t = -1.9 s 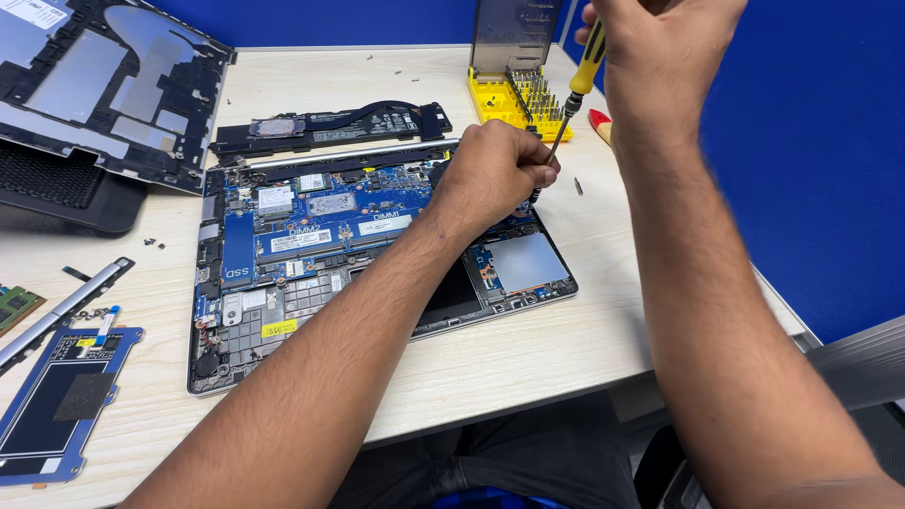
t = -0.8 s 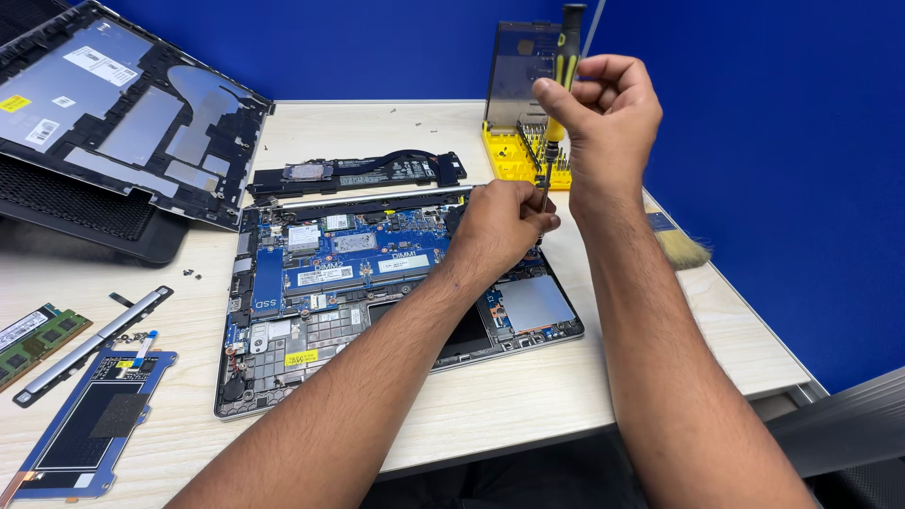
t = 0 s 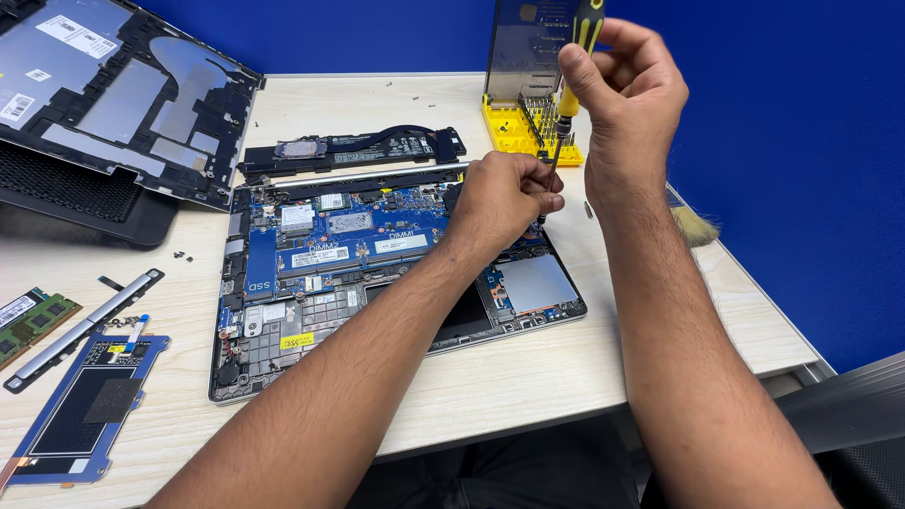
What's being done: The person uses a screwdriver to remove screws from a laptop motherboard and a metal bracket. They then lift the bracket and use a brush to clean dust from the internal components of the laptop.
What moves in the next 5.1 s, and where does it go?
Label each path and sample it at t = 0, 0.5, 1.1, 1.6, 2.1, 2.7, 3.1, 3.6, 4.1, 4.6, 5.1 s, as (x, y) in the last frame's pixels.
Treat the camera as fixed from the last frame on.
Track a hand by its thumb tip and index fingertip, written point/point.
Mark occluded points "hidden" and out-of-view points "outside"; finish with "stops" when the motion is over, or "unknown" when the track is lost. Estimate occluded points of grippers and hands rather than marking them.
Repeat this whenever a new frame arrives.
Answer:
yellow and black screwdriver: (564, 126) (566, 128) (579, 127) (574, 122) (554, 122) (585, 128) (572, 125) (566, 122) (596, 109) (610, 102) (613, 102)
left hand: (562, 204)/(554, 193) (560, 202)/(559, 179) (565, 211)/(550, 197) (558, 203)/(558, 188) (562, 213)/(535, 198) (566, 213)/(553, 196) (561, 206)/(553, 190) (528, 177)/(523, 175) (535, 239)/(531, 215) (544, 229)/(530, 216) (535, 222)/(525, 217)
right hand: (567, 49)/(591, 28) (569, 61)/(581, 51) (563, 60)/(579, 40) (587, 49)/(558, 41) (553, 74)/(568, 56) (575, 65)/(580, 51) (567, 73)/(568, 68) (564, 71)/(583, 71) (609, 43)/(626, 49) (636, 37)/(645, 49) (645, 38)/(650, 52)

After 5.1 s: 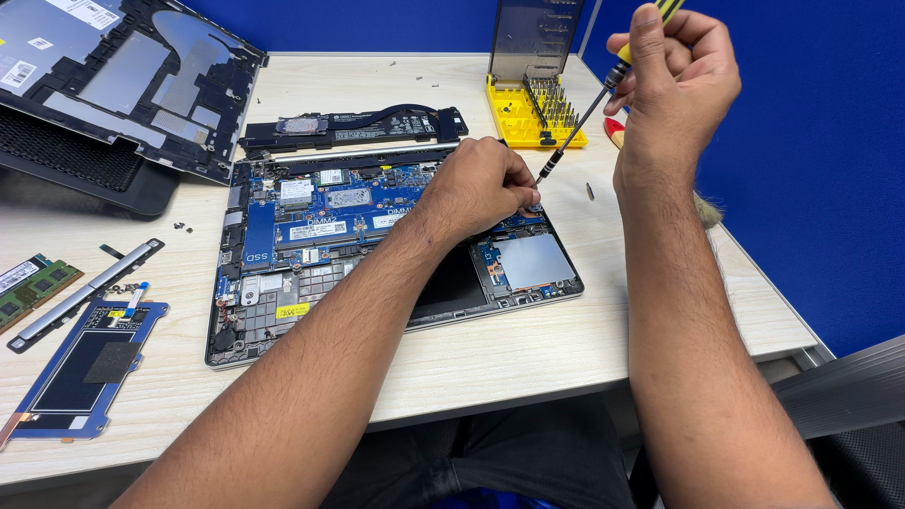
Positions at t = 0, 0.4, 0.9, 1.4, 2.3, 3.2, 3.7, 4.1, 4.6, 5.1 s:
yellow and black screwdriver: (615, 79) (653, 70) (658, 71) (645, 69) (631, 59) (591, 170) (592, 170) (600, 160) (580, 149) (568, 133)
small silver metal bracket: (526, 209) (526, 209) (526, 209) (526, 209) (526, 209) (538, 202) (537, 206) (504, 183) (169, 237) (189, 266)
left hand: (535, 202)/(525, 197) (536, 178)/(529, 174) (540, 147)/(537, 144) (144, 279)/(142, 264) (229, 226)/(214, 208) (534, 215)/(517, 196) (525, 211)/(512, 200) (500, 193)/(491, 178) (176, 258)/(143, 230) (163, 263)/(138, 226)
right hand: (648, 12)/(653, 27) outside/(703, 18) (705, 4)/(708, 23) outside/(692, 15) outside/(660, 1) (558, 198)/(557, 178) (557, 194)/(558, 177) (556, 173)/(565, 167) (534, 164)/(548, 169) (523, 138)/(523, 137)

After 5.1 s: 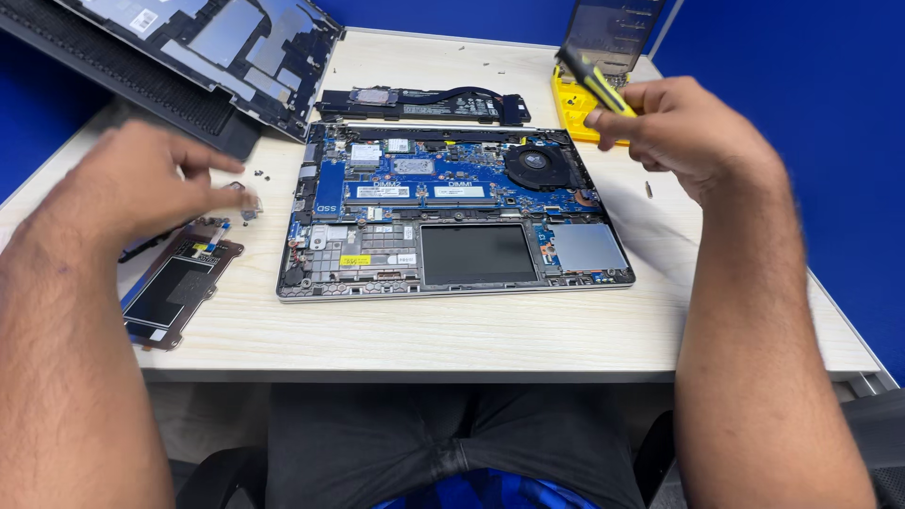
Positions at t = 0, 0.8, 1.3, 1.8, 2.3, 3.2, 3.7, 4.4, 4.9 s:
yellow and black screwdriver: (635, 123) (541, 102) (543, 117) (549, 125) (544, 132) (538, 136) stops
left hand: (245, 205)/(226, 169) (476, 138)/(492, 137) (470, 175)/(476, 163) (469, 187)/(465, 188) (463, 196)/(450, 202) (453, 197)/(436, 205) (453, 193)/(439, 198) (453, 194)/(443, 199) (455, 196)/(447, 199)
right hand: (590, 123)/(589, 123) (568, 60)/(542, 95) (559, 94)/(548, 115) (575, 102)/(563, 122) (576, 119)/(562, 131) (568, 125)/(557, 138) stops

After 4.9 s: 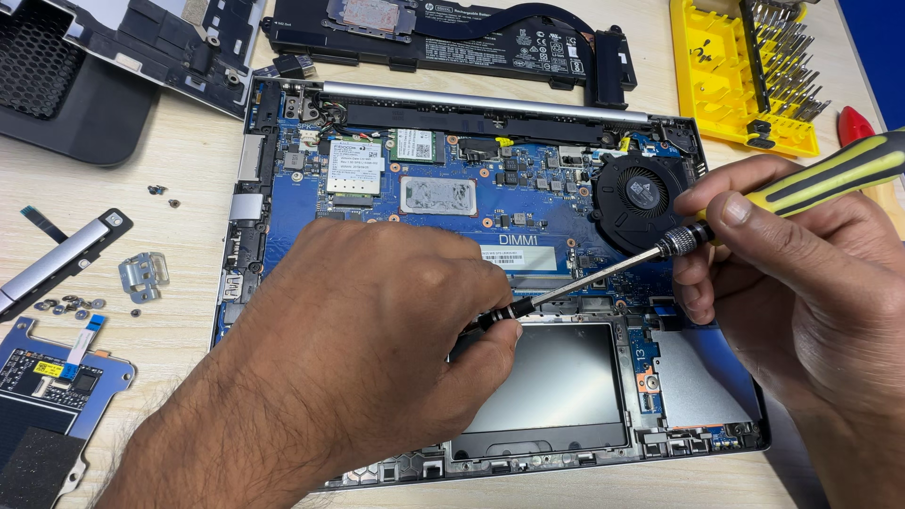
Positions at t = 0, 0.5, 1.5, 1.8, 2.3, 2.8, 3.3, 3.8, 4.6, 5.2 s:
yellow and black screwdriver: (682, 240) (695, 239) outside outside outside outside outside outside outside outside
left hand: (502, 336)/(483, 328) (505, 335)/(482, 326) (642, 127)/(628, 118) (635, 74)/(636, 44) (613, 76)/(606, 70) (611, 77)/(604, 66) (614, 69)/(610, 68) (618, 74)/(623, 63) (620, 83)/(610, 71) outside
right hand: (735, 205)/(692, 206) (759, 215)/(720, 208) outside outside outside outside outside outside outside outside

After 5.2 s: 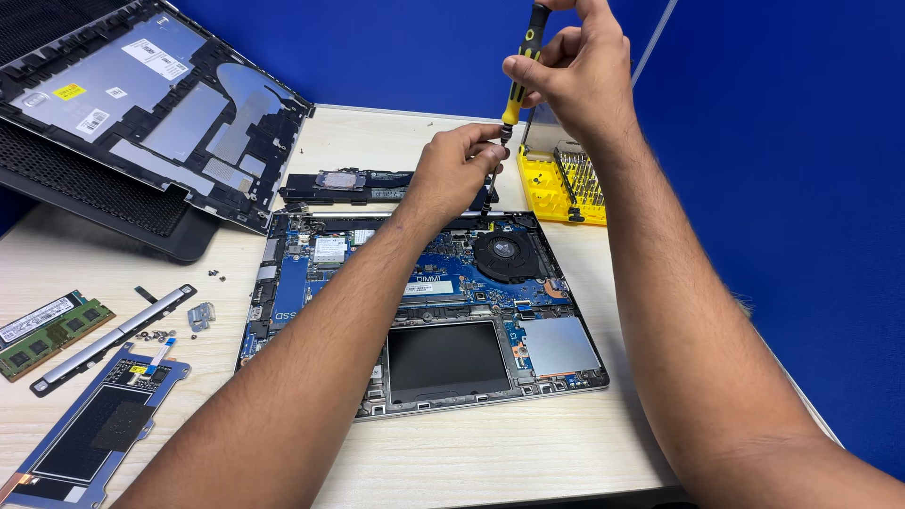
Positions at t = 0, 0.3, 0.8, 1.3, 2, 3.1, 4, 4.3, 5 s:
yellow and black screwdriver: (506, 133) (506, 125) (504, 124) (502, 129) (506, 129) (506, 128) (505, 125) (523, 115) (620, 150)
left hand: (498, 151)/(499, 134) (509, 115)/(521, 108) (514, 115)/(512, 111) (519, 124)/(512, 109) (512, 168)/(490, 165) (509, 169)/(498, 158) (516, 172)/(490, 170) (513, 168)/(498, 164) (570, 246)/(560, 232)
right hand: (513, 57)/(543, 6) (507, 60)/(534, 4) (504, 61)/(527, 1) (510, 15)/(513, 14) (519, 19)/(530, 15) (516, 22)/(528, 15) (514, 43)/(530, 16) (536, 30)/(552, 13) (651, 67)/(680, 33)

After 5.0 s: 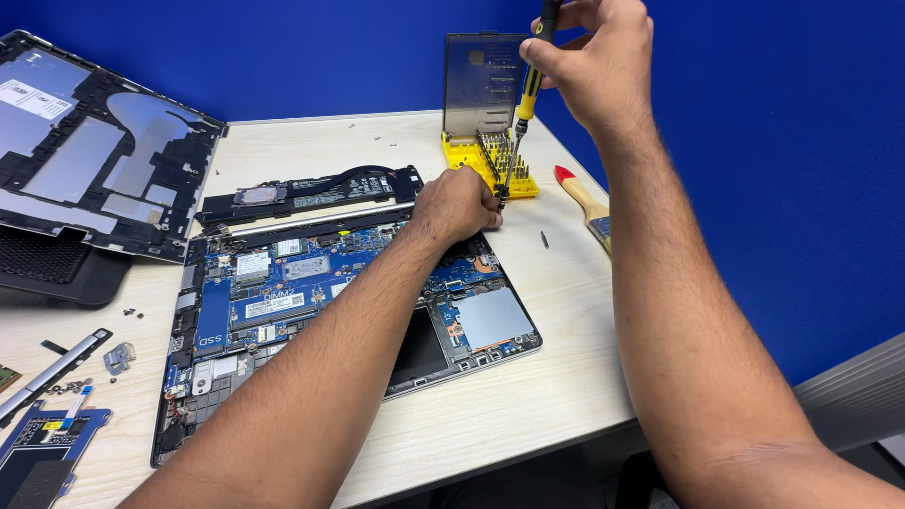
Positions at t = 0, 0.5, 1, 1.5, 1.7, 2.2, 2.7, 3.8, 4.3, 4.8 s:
yellow and black screwdriver: (522, 127) (535, 133) (540, 130) (480, 109) (400, 96) (239, 124) (231, 143) (234, 139) (222, 143) (216, 144)
left hand: (501, 228)/(490, 216) (507, 238)/(497, 227) (508, 241)/(502, 234) (452, 172)/(455, 156) (386, 157)/(392, 140) (252, 187)/(254, 172) (249, 201)/(251, 187) (246, 226)/(247, 213) (242, 221)/(245, 208) (213, 147)/(237, 132)
right hand: (531, 44)/(549, 8) (548, 48)/(564, 8) (555, 46)/(571, 19) (492, 12)/outside outside (196, 13)/(228, 29) (174, 49)/(214, 58) (206, 49)/(233, 58) (175, 49)/(190, 51) (170, 53)/(183, 41)

